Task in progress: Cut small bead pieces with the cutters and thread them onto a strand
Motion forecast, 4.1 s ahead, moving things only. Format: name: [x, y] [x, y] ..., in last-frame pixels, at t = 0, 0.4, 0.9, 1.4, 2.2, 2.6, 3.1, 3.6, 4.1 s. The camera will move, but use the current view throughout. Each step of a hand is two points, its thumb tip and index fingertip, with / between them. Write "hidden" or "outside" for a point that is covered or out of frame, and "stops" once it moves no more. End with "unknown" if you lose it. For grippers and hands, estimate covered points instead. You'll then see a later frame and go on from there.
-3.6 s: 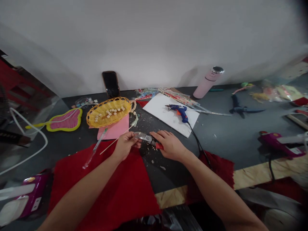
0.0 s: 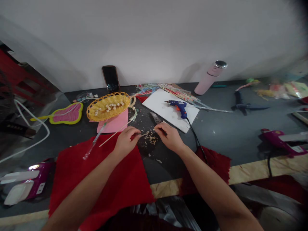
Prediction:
left hand: [141, 136]/[142, 135] [141, 135]/[143, 137] [144, 137]/[147, 134] [146, 138]/[147, 137] [145, 136]/[145, 139] [144, 134]/[144, 137] [144, 134]/[144, 138] [147, 137]/[146, 141] [147, 138]/[147, 138]
right hand: [157, 130]/[153, 130] [153, 132]/[151, 134] [151, 134]/[149, 135] [149, 136]/[147, 137] [149, 137]/[143, 135] [148, 138]/[141, 133] [150, 136]/[144, 132] [149, 137]/[143, 137] [149, 136]/[144, 135]

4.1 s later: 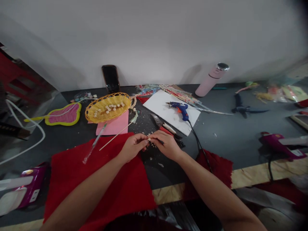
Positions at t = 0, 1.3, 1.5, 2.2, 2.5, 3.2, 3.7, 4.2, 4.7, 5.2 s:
right hand: [152, 140]/[147, 139] [152, 140]/[150, 141] [151, 141]/[148, 140] [153, 140]/[151, 143] [153, 141]/[152, 143] [151, 142]/[147, 139] [151, 142]/[147, 141] stops

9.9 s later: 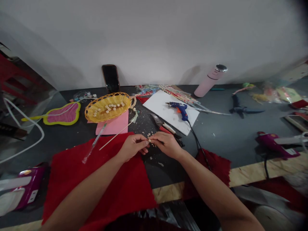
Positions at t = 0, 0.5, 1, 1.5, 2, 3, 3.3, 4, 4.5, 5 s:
short thin wooden stick: [149, 141] [150, 143] [150, 143] [150, 144] [150, 144] [143, 135] [143, 134] [143, 133] [147, 137] [147, 139]
small pale bead: [150, 141] [151, 142] [151, 143] [151, 143] [151, 144] [144, 134] [144, 133] [143, 133] [148, 137] [148, 139]
left hand: [150, 142]/[148, 144] [151, 144]/[151, 145] [152, 145]/[150, 145] [151, 145]/[150, 146] [152, 145]/[150, 147] [145, 137]/[143, 137] [143, 135]/[142, 136] [143, 135]/[142, 136] [147, 139]/[148, 138] [148, 141]/[148, 141]
right hand: [152, 141]/[148, 141] [152, 142]/[150, 142] [152, 143]/[150, 142] [152, 143]/[150, 143] [153, 144]/[149, 143] [162, 130]/[155, 129] [161, 132]/[156, 131] [158, 133]/[157, 133] [151, 137]/[150, 139] [150, 139]/[149, 139]

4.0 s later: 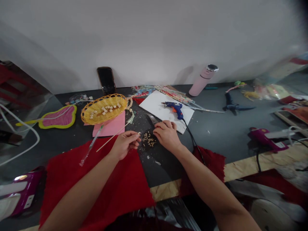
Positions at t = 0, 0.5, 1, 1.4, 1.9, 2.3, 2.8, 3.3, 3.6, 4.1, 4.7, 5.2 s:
short thin wooden stick: [139, 133] [143, 137] [143, 139] stops
small pale bead: [140, 133] [144, 137] [144, 139] [144, 140] [144, 142] [144, 141] [145, 142] [144, 140] [144, 140] [144, 141] hidden hidden
left hand: [139, 135]/[139, 136] [143, 139]/[144, 138] [144, 141]/[144, 140] [144, 141]/[144, 141] [144, 143]/[145, 143] [145, 143]/[145, 142] [145, 143]/[145, 144] [143, 141]/[144, 142] [143, 142]/[144, 142] [145, 142]/[144, 143] [146, 145]/[146, 146] [145, 143]/[147, 139]
right hand: [154, 132]/[153, 133] [148, 137]/[146, 138] [146, 139]/[145, 139] [146, 140]/[144, 140] [147, 141]/[143, 140] [147, 141]/[143, 140] [146, 141]/[143, 141] [147, 141]/[145, 141] [147, 142]/[145, 142] [147, 141]/[146, 142] [147, 143]/[148, 145] [148, 138]/[151, 142]

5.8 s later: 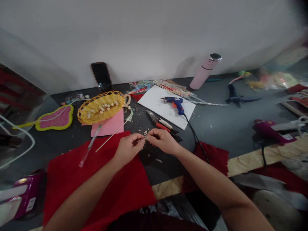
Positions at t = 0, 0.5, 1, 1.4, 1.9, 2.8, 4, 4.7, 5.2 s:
red-handled cutters: [157, 124] [157, 124] [157, 124] [157, 124] [157, 124] [158, 124] [146, 130] [144, 132] [144, 134]
short thin wooden stick: [143, 138] [144, 138] [144, 138] [144, 139] [144, 137] [135, 129] [123, 125] stops
left hand: [145, 140]/[146, 139] [145, 141]/[145, 140] [145, 141]/[145, 141] [146, 141]/[145, 141] [144, 139]/[144, 141] [136, 131]/[136, 130] [129, 125]/[129, 125] [130, 126]/[130, 127] [129, 127]/[130, 130]
right hand: [147, 137]/[148, 140] [147, 138]/[148, 141] [147, 138]/[148, 141] [147, 138]/[148, 141] [149, 136]/[148, 138] [162, 129]/[163, 127] [158, 138]/[148, 131] [156, 140]/[147, 134] [154, 141]/[144, 129]

